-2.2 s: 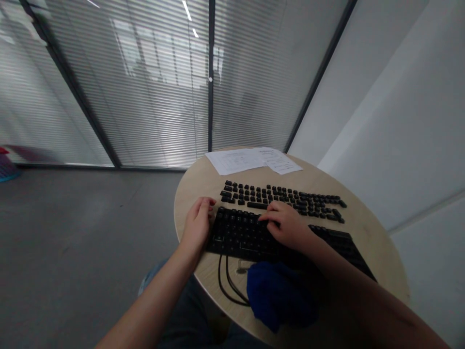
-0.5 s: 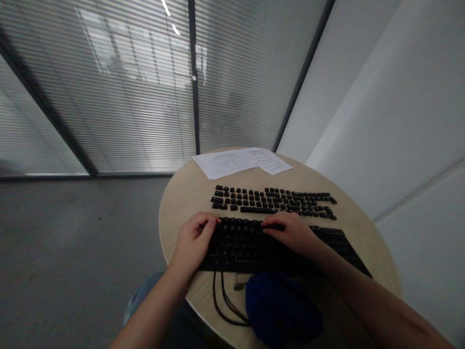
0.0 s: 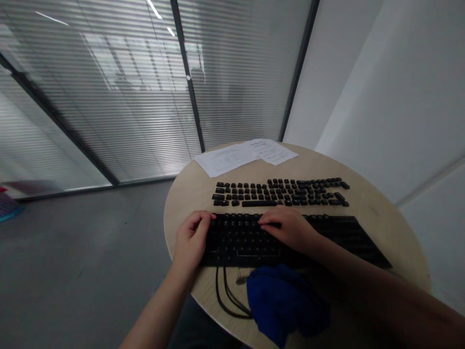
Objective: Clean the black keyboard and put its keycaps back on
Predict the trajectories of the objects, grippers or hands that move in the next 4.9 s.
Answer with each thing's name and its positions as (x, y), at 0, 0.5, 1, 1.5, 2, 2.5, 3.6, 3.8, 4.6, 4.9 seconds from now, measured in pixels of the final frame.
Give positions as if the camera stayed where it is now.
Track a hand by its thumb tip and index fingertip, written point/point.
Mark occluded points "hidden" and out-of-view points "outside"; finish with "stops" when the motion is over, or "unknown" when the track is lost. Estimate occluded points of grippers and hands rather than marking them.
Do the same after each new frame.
small black keycap: (270, 181) (270, 181) (270, 181) (270, 181) (272, 175) (269, 179) (268, 221) stops
right hand: (263, 227)/(258, 226) (262, 228)/(260, 227) (265, 226)/(260, 225) (266, 229)/(261, 228) (273, 177)/(271, 176) (271, 180)/(268, 180) (272, 223)/(269, 222) (272, 225)/(268, 224) (271, 226)/(267, 229) (271, 226)/(267, 229)

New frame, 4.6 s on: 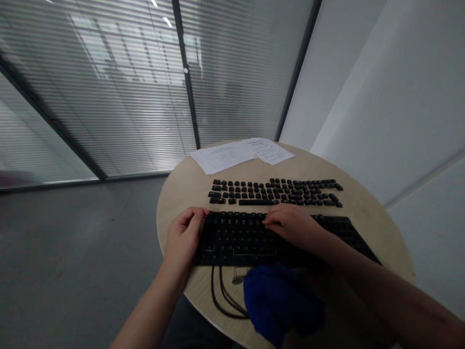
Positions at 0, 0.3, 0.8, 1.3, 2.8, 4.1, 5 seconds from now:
small black keycap: (272, 180) (272, 180) (272, 180) (272, 180) (276, 201) (269, 223) (270, 222)
right hand: (267, 225)/(264, 228) (268, 225)/(263, 228) (269, 221)/(264, 224) (269, 223)/(268, 228) (278, 202)/(275, 199) (273, 225)/(268, 228) (284, 187)/(278, 187)

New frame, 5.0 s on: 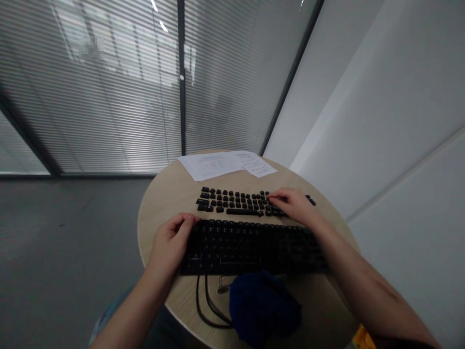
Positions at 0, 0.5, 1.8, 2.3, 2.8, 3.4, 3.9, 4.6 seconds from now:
small black keycap: (262, 193) (262, 191) (262, 231) stops
small black keycap: (267, 193) (267, 193) (267, 193) (267, 193) (267, 193) (267, 193) (267, 193) (272, 227)
right hand: (270, 199)/(265, 199) (264, 193)/(261, 191) (266, 235)/(262, 236) (264, 236)/(261, 238) (267, 230)/(265, 235) (275, 196)/(272, 195) (268, 194)/(266, 193) (274, 232)/(274, 232)

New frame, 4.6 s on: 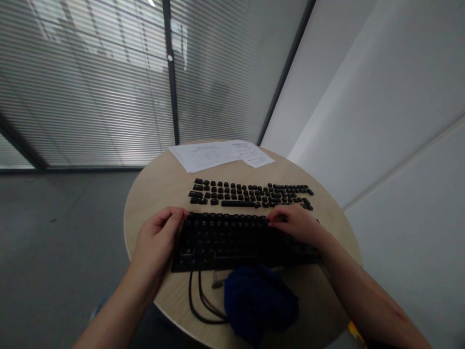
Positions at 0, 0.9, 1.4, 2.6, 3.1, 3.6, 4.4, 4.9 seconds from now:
right hand: (271, 225)/(270, 225) (270, 227)/(266, 229) (271, 226)/(269, 231) (269, 223)/(268, 230) (269, 225)/(267, 226) (275, 224)/(265, 225) (274, 185)/(271, 184) (271, 181)/(269, 180)

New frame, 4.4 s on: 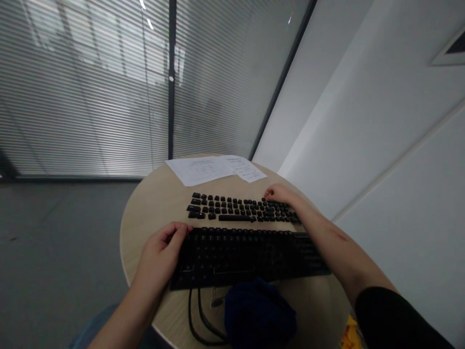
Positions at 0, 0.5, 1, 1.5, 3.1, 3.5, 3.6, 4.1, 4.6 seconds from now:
small black keycap: (264, 199) (264, 193) (269, 236) (265, 238) stops
right hand: (268, 199)/(265, 198) (266, 195)/(264, 194) (271, 238)/(268, 237) (271, 241)/(266, 241) (271, 239)/(268, 241) (280, 236)/(268, 239) (280, 238)/(268, 241) (280, 198)/(274, 199) (273, 201)/(269, 199)

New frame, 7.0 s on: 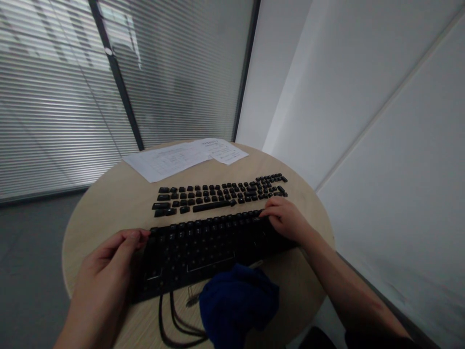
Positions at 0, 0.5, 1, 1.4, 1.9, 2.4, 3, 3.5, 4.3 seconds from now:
small black keycap: (258, 179) (258, 179) (258, 179) (255, 178) (256, 173) (264, 214) stops
right hand: (271, 214)/(260, 219) (269, 218)/(258, 223) (269, 176)/(263, 176) (260, 180)/(256, 177) (261, 176)/(257, 173) (273, 215)/(265, 208) (270, 219)/(264, 217) stops

